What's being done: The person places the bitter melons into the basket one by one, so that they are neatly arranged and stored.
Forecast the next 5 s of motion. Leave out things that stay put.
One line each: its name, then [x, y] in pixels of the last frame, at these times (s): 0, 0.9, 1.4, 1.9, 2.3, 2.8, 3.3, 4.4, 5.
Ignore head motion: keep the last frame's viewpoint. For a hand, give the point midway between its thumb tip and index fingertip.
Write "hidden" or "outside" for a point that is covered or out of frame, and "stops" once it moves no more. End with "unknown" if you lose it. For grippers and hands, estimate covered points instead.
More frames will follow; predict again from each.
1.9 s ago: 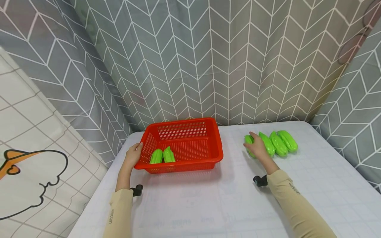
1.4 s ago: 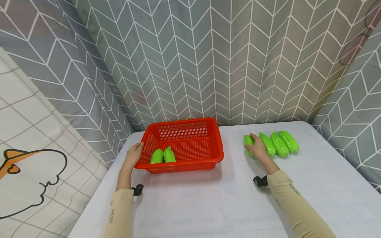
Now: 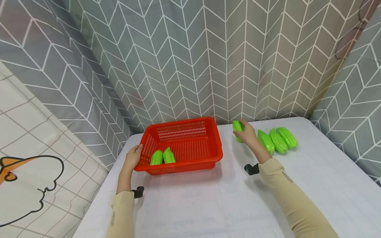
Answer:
green bitter melon: [239, 131] [215, 126] [203, 130] [194, 133] [185, 138] [179, 143] [179, 149] [176, 157] [177, 157]
right hand: [237, 125] [214, 120] [201, 124] [190, 128] [181, 133] [174, 137] [174, 144] [171, 152] [171, 153]

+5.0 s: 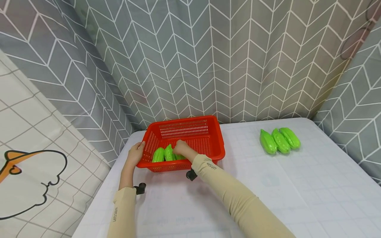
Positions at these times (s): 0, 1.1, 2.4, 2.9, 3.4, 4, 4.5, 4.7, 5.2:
right hand: [173, 151] [174, 151] [186, 131] [196, 126] [206, 123] [219, 122] [236, 122] unknown

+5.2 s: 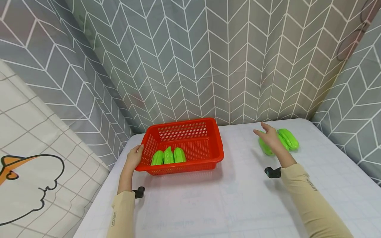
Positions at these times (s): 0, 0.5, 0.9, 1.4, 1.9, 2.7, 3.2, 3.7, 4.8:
green bitter melon: [266, 145] [266, 145] [266, 145] [263, 143] [261, 142] [262, 141] [259, 137] [255, 134] [238, 130]
right hand: [258, 126] [264, 130] [263, 131] [261, 133] [260, 135] [263, 137] [260, 132] [255, 129] [238, 124]

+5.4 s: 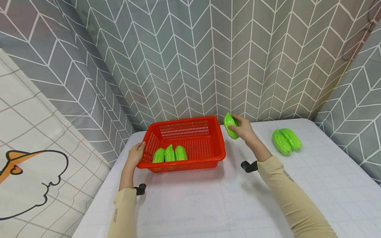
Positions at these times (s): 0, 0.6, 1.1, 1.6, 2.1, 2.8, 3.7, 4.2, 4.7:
green bitter melon: [231, 126] [215, 128] [201, 135] [194, 141] [192, 146] [191, 151] stops
right hand: [230, 120] [212, 122] [197, 130] [189, 137] [188, 143] [186, 148] [187, 152] [190, 149] [190, 147]

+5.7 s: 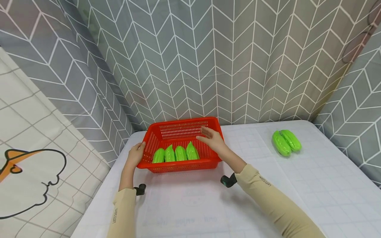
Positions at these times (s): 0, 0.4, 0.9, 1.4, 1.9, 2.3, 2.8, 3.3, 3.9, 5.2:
green bitter melon: [282, 143] [282, 143] [282, 143] [282, 143] [282, 143] [282, 143] [282, 143] [277, 143] [277, 142] [261, 129]
right hand: [198, 132] [214, 125] [238, 125] [256, 125] [271, 125] [283, 126] [284, 130] [279, 133] [278, 137] [262, 124]

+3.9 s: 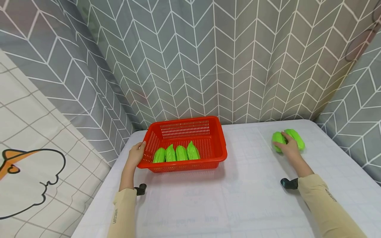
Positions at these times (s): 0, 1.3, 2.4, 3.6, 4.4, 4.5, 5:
green bitter melon: [279, 141] [263, 128] [226, 123] [200, 136] [201, 148] stops
right hand: [280, 136] [264, 124] [225, 119] [196, 133] [196, 145] stops

